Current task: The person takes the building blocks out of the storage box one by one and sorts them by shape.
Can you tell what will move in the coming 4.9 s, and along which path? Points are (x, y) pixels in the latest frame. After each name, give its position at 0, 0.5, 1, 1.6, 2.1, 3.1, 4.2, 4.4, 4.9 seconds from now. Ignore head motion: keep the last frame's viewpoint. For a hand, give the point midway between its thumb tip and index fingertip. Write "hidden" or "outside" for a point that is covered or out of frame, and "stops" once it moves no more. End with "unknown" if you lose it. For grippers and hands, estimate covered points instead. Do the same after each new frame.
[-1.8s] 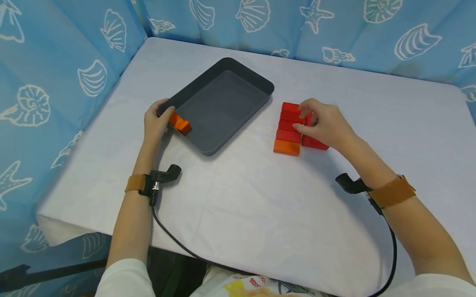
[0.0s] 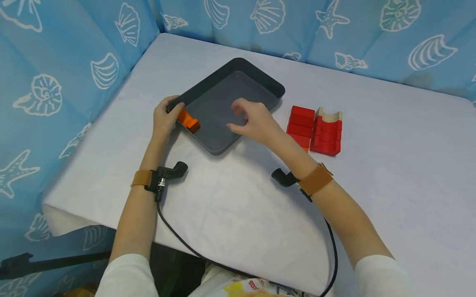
orange arch block: (188, 121) (188, 121) (188, 121) (188, 121) (188, 118) (193, 119) (209, 121) (213, 122) (221, 122)
right hand: (234, 120) (216, 121) (202, 123) (196, 121) (196, 123) (204, 125) (222, 127) (227, 127) (236, 127)

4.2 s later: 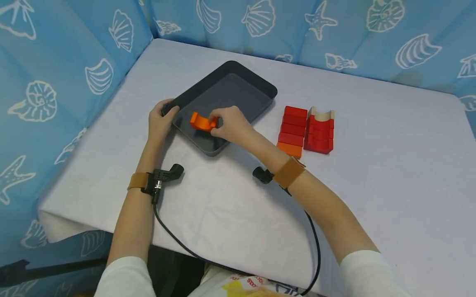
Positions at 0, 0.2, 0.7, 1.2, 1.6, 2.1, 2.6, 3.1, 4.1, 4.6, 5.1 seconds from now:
orange arch block: (203, 123) (207, 124) (215, 124) (227, 121) (240, 125) (254, 130) (272, 133) (305, 144) (321, 154) stops
right hand: (215, 128) (220, 128) (229, 128) (239, 126) (251, 129) (265, 130) (284, 134) (313, 145) (331, 156) (331, 160) (330, 161)

